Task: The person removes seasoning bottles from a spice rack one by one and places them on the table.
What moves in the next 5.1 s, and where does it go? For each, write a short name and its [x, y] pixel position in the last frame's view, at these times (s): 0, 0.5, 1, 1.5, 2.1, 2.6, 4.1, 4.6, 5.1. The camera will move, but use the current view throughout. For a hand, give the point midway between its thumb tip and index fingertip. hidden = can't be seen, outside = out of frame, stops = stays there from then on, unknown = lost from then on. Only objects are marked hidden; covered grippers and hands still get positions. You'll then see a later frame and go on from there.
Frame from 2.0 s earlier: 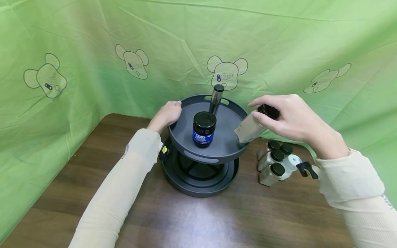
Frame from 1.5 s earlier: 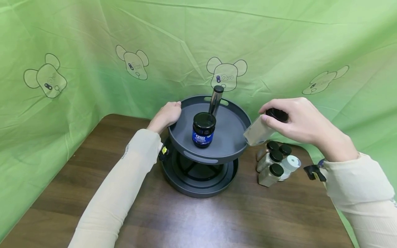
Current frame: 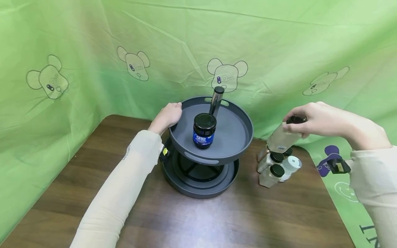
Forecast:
clear square spice bottle with black cap: [285, 136] [295, 145] [306, 152] [309, 159] [306, 165] [302, 165] hidden [293, 174] [291, 177]
right hand: [289, 126] [299, 134] [313, 144] [317, 151] [314, 157] [310, 158] unknown

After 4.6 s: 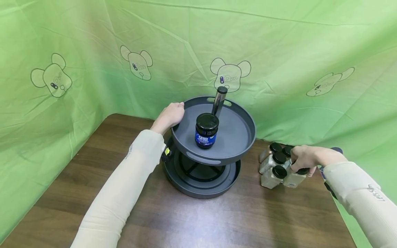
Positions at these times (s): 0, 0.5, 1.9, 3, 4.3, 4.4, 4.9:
clear square spice bottle with black cap: [296, 176] [294, 179] [289, 183] stops
right hand: [299, 170] [298, 173] [296, 178] [295, 180] [296, 168] [294, 164] [282, 142]

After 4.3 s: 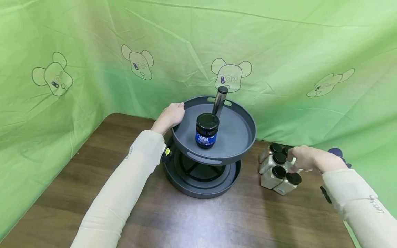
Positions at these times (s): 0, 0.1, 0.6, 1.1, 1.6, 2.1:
right hand: [296, 168] [294, 165] [283, 142] [278, 126] [263, 118] unknown

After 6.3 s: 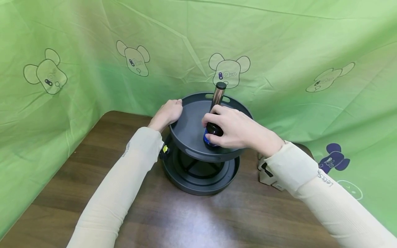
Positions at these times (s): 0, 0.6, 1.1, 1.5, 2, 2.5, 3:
dark jar with blue label: [214, 132] [221, 136] [223, 137] [226, 138] [231, 137] [241, 130] hidden
right hand: [210, 132] [216, 135] [219, 137] [221, 138] [226, 135] [236, 126] unknown

